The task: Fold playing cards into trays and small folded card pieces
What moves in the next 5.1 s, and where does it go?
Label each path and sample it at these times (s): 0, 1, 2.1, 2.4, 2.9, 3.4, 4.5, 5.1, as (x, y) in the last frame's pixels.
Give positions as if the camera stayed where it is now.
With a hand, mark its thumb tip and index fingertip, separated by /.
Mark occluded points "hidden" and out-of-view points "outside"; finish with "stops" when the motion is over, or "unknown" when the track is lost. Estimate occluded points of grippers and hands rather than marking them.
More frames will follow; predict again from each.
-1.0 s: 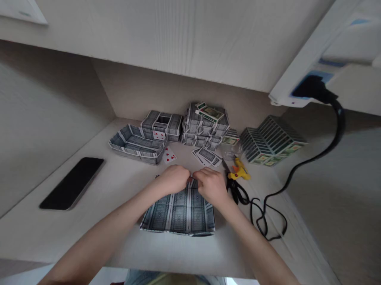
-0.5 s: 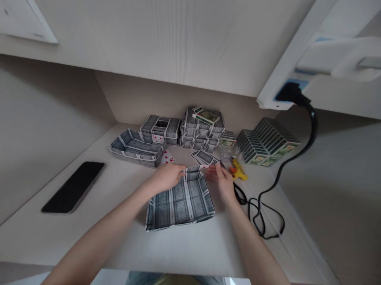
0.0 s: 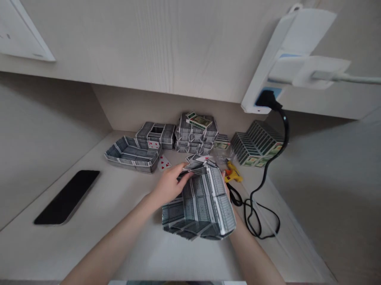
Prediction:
tray of folded playing cards: (199, 202) (172, 197) (174, 195) (173, 195) (172, 195) (172, 197) (171, 193) (173, 192)
left hand: (191, 173)/(192, 169) (182, 166)/(186, 166) (184, 165)/(187, 166) (183, 165)/(187, 166) (183, 165)/(187, 166) (186, 166)/(186, 166) (187, 167)/(188, 160) (188, 164)/(186, 159)
right hand: (209, 170)/(203, 165) (203, 172)/(191, 174) (206, 174)/(196, 172) (205, 176)/(195, 173) (200, 176)/(196, 172) (198, 178)/(197, 176) (198, 174)/(194, 172) (203, 170)/(195, 170)

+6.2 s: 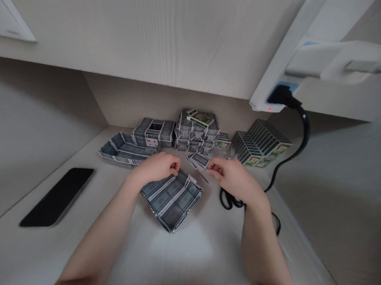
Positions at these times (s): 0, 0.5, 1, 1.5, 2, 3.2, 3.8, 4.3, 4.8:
tray of folded playing cards: (171, 199) (172, 199) (163, 200) (167, 203) (176, 179) (173, 173) stops
left hand: (177, 172)/(177, 173) (183, 179)/(189, 177) (177, 168)/(180, 169) (184, 165)/(187, 165) (182, 157)/(185, 154) (201, 178)/(194, 159) (200, 181)/(193, 162) (201, 184)/(196, 161) (201, 182)/(196, 160)
right hand: (212, 172)/(209, 173) (208, 193)/(201, 187) (196, 195)/(188, 181) (189, 189)/(190, 165) (198, 152)/(192, 152) (197, 157)/(198, 159) (199, 157)/(198, 160) (199, 158)/(201, 161) (199, 161)/(200, 158)

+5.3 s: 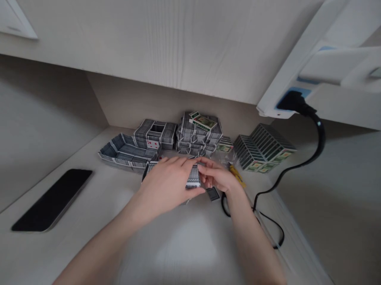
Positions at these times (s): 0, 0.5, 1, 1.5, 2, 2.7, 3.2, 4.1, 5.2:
tray of folded playing cards: (176, 180) (183, 175) (171, 174) (185, 187) (188, 197) (178, 202) stops
small folded card piece: (213, 194) (213, 194) (215, 195) (216, 194) (220, 159) (201, 165) (199, 169) (194, 172) (191, 173)
left hand: (204, 189)/(199, 165) (188, 181)/(195, 156) (183, 187)/(181, 169) (200, 213)/(217, 210) (166, 173)/(174, 166) (188, 173)/(188, 175) (188, 175)/(187, 178) (187, 175)/(184, 179) (183, 177)/(182, 181)
right hand: (199, 168)/(194, 164) (201, 180)/(202, 171) (209, 194)/(210, 183) (209, 186)/(207, 185) (217, 165)/(215, 157) (208, 165)/(203, 162) (208, 168)/(202, 167) (203, 170)/(198, 171) (200, 172)/(197, 173)

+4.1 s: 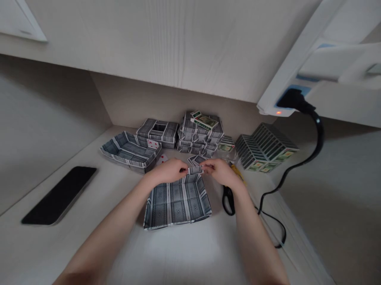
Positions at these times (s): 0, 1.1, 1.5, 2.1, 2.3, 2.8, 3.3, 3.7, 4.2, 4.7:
tray of folded playing cards: (177, 202) (177, 201) (178, 201) (177, 203) (176, 203) (174, 206) (175, 207) (176, 208) (175, 209) (181, 214)
small folded card piece: (195, 169) (192, 171) (192, 171) (195, 173) (195, 174) (193, 177) (192, 179) (191, 183) (190, 183) hidden
left hand: (188, 173)/(185, 177) (184, 175)/(183, 179) (185, 175)/(183, 178) (193, 174)/(184, 179) (193, 172)/(185, 178) (192, 176)/(187, 181) (191, 178)/(191, 180) (183, 186)/(181, 186) (183, 185)/(181, 186) (185, 181)/(181, 185)
right hand: (204, 168)/(199, 169) (201, 170)/(198, 171) (200, 170)/(198, 171) (200, 175)/(202, 175) (200, 175)/(201, 175) (197, 177)/(197, 178) (195, 178)/(195, 180) (198, 179)/(197, 181) (197, 179)/(195, 181) (203, 160)/(207, 168)

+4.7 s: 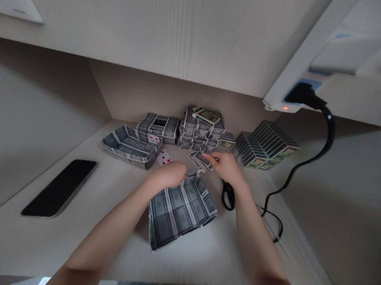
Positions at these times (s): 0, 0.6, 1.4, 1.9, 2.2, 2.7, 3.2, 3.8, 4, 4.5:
tray of folded playing cards: (181, 208) (187, 212) (188, 204) (186, 208) (187, 211) (179, 227) stops
red hearts playing card: hidden hidden hidden hidden hidden (204, 160) (198, 160) (188, 167) (185, 167) (179, 161)
left hand: (186, 177)/(181, 180) (179, 174)/(179, 172) (172, 172)/(174, 173) (169, 171)/(175, 173) (169, 171)/(176, 177) (164, 168)/(173, 175) (180, 161)/(184, 163) (185, 179)/(185, 157) (185, 183)/(185, 155) (184, 167)/(182, 157)
right hand: (205, 156)/(207, 164) (201, 183)/(200, 183) (193, 170)/(191, 169) (199, 172)/(194, 173) (199, 171)/(192, 173) (203, 169)/(203, 165) (199, 165)/(200, 161) (193, 166)/(191, 160) (190, 168)/(188, 160) (186, 174)/(186, 161)

